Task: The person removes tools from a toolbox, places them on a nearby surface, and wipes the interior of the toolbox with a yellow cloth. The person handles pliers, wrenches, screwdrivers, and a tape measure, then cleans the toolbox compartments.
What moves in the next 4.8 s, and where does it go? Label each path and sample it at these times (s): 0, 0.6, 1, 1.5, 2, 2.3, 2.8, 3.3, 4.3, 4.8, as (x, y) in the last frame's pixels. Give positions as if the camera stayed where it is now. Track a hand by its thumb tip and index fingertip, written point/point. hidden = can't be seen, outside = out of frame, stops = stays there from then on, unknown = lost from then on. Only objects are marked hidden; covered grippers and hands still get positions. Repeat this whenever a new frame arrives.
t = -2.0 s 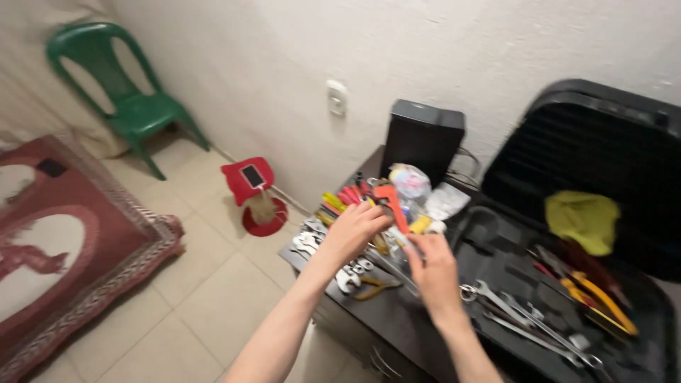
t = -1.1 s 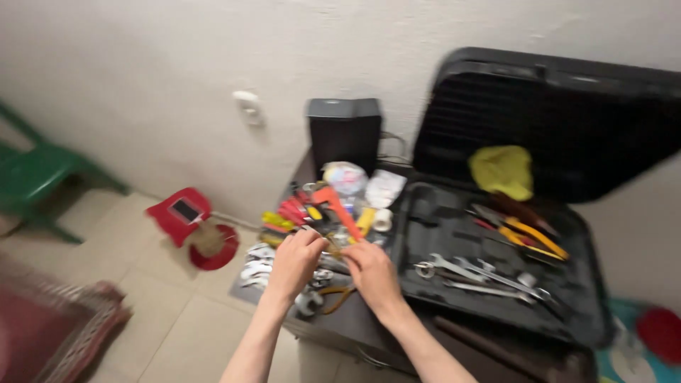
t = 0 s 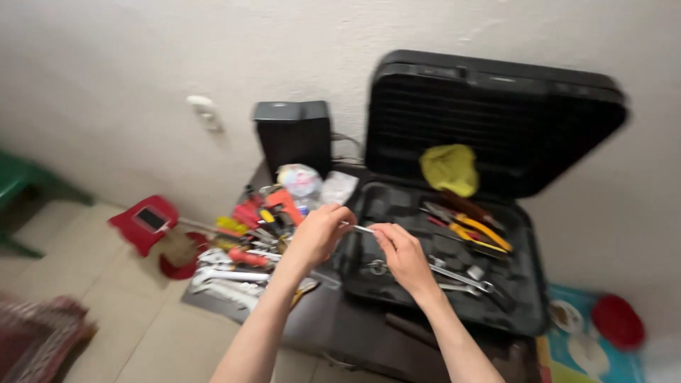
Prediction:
silver wrench: (362, 229) (223, 262) (230, 263) hidden hidden hidden hidden hidden hidden hidden
silver combination wrench: (455, 276) (455, 276) (455, 276) (455, 276) (448, 280) (449, 273) (323, 233) (226, 261) (233, 269) (233, 269)
left hand: (351, 229)/(349, 227) (218, 266)/(213, 263) (223, 263)/(221, 267) (323, 245)/(322, 245) (433, 275)/(438, 272) (436, 268)/(437, 263) (311, 239)/(309, 231) (206, 259)/(208, 266) (395, 264)/(395, 266) (426, 289)/(428, 283)
right hand: (375, 234)/(369, 231) (236, 267)/(228, 258) (242, 270)/(239, 267) (339, 247)/(336, 244) (459, 289)/(459, 281) (459, 285)/(461, 271) (343, 240)/(332, 231) (242, 270)/(238, 265) (414, 266)/(413, 262) (468, 303)/(468, 295)

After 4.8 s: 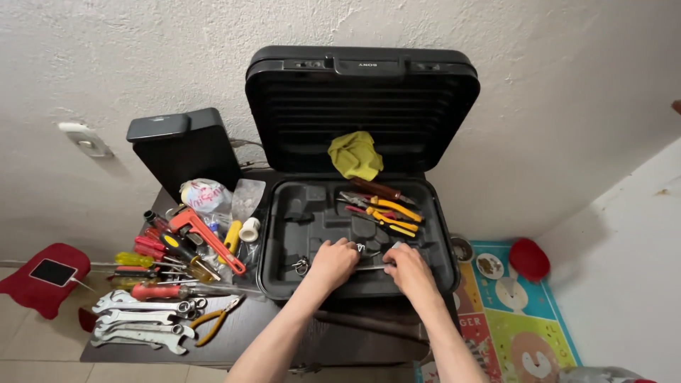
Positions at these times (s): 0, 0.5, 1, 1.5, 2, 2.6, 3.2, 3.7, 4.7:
long silver wrench: (369, 267) (317, 232) (138, 282) (109, 299) (118, 300) (118, 300) (118, 300) hidden hidden
dark rusty wrench: (368, 254) (368, 254) (368, 254) (368, 254) (368, 254) (323, 253) (309, 218) (144, 265) (134, 296)
left hand: (352, 267)/(353, 261) (307, 237)/(304, 231) (136, 285)/(130, 279) (110, 299)/(105, 297) (123, 288)/(119, 281) (313, 259)/(313, 255) (297, 222)/(296, 220) (131, 271)/(129, 265) (112, 294)/(111, 282)
right hand: (386, 270)/(385, 263) (338, 239)/(333, 230) (164, 286)/(160, 279) (132, 303)/(132, 299) (143, 290)/(142, 287) (330, 251)/(327, 246) (317, 224)/(319, 218) (173, 266)/(169, 261) (181, 248)/(184, 245)

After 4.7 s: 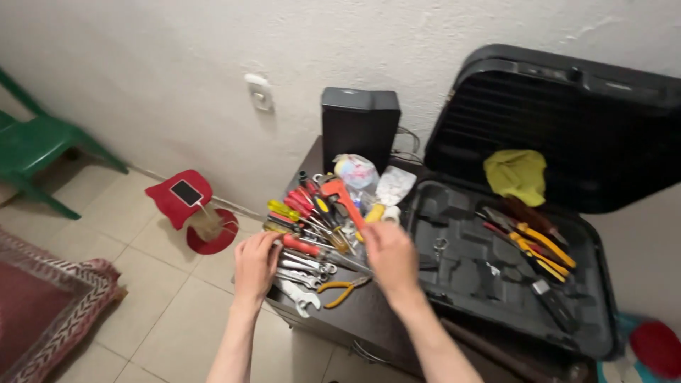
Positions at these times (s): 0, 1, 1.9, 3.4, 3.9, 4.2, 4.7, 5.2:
metal key ring: (439, 246) (426, 219) hidden hidden (275, 279) stops
black rectangular gadget with white tip: (553, 304) (553, 304) (553, 304) (512, 249) (359, 250) (354, 295) (377, 307) (377, 307)
left hand: (280, 246)/(282, 236) (287, 249)/(287, 235) (280, 274)/(252, 259) (489, 242)/(505, 232) (340, 255)/(346, 238) (341, 307)/(346, 283) (382, 288)/(377, 277) (487, 281)/(502, 262)
right hand: (362, 231)/(364, 229) (434, 227)/(431, 221) (295, 274)/(290, 269) (502, 263)/(502, 233) (367, 266)/(361, 242) (378, 305)/(362, 289) (389, 287)/(385, 280) (531, 282)/(535, 265)

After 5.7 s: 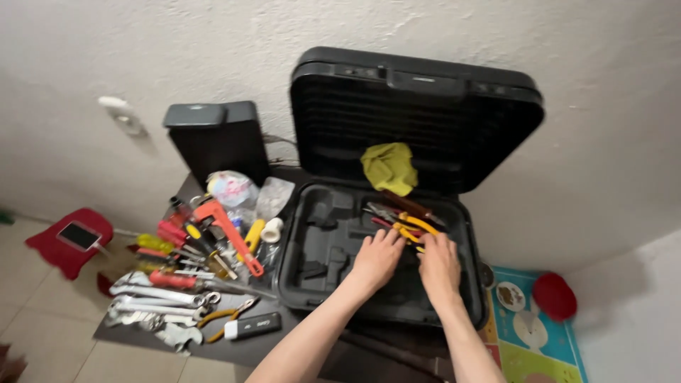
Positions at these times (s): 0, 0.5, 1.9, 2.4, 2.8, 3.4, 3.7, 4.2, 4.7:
black and yellow screwdriver: (415, 248) (299, 227) (182, 272) stops
large yellow-handled pliers: (408, 221) (408, 221) (408, 221) (408, 221) (407, 231) (395, 235) (368, 287) (328, 348) (324, 348)
left hand: (390, 260)/(403, 240) (275, 233)/(284, 219) (258, 250)/(256, 233) (383, 229)/(395, 215) (390, 221)/(390, 220) (368, 230)/(375, 224) (329, 287)/(336, 278) (290, 361)/(294, 348) (287, 355)/(295, 347)
right hand: (419, 257)/(422, 243) (308, 236)/(309, 221) (267, 238)/(266, 236) (427, 253)/(431, 228) (425, 256)/(434, 230) (415, 262)/(426, 229) (385, 323)/(392, 282) outside/(346, 356) outside/(337, 359)

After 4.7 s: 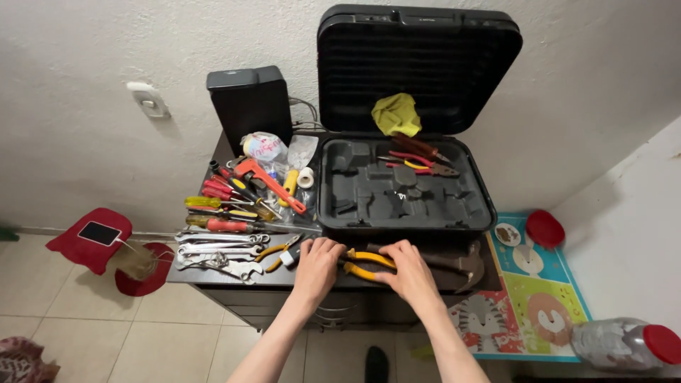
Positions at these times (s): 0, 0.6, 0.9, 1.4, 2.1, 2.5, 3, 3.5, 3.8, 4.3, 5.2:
brown-handled pliers: (419, 147) (419, 147) (419, 147) (412, 154) (341, 171) (259, 216) (265, 237) (266, 232) (277, 237) stops
left hand: (337, 260)/(344, 252) (400, 202)/(400, 187) (420, 176)/(415, 156) (421, 150)/(399, 150) (336, 167)/(318, 144) (249, 232)/(229, 201) (253, 247)/(241, 221) (255, 249)/(243, 218) (285, 221)/(276, 198) (403, 179)/(405, 171) (402, 170)/(416, 147)
right hand: (376, 279)/(381, 253) (430, 185)/(430, 174) (433, 155)/(435, 143) (435, 172)/(432, 157) (351, 198)/(347, 171) (286, 229)/(270, 206) (291, 249)/(283, 229) (296, 253)/(283, 220) (296, 223)/(291, 206) (419, 178)/(419, 169) (432, 164)/(430, 150)

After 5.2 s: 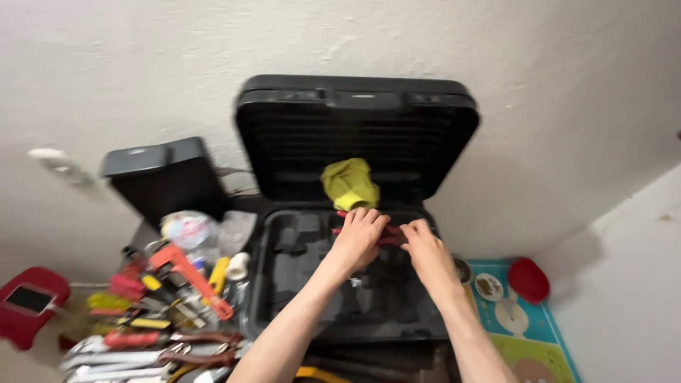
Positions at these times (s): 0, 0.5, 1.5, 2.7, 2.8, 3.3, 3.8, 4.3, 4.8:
red-handled pliers: (386, 234) (222, 269) hidden (168, 340) stops
small yellow needle-nose pliers: (369, 224) (369, 224) (369, 224) (374, 237) (373, 241) (375, 241) (265, 259) (203, 274) (215, 278)
left hand: (371, 248)/(386, 221) (204, 298)/(202, 263) (154, 336)/(169, 308) (370, 245)/(366, 237) (369, 248)/(366, 240) (367, 252)/(369, 236) (252, 264)/(257, 244) (195, 283)/(188, 258) (205, 286)/(189, 259)
right hand: (402, 247)/(401, 228) (227, 280)/(221, 260) (187, 322)/(186, 305) (381, 253)/(383, 226) (378, 254)/(381, 224) (387, 260)/(382, 230) (271, 280)/(271, 248) (201, 294)/(211, 265) (231, 279)/(236, 262)

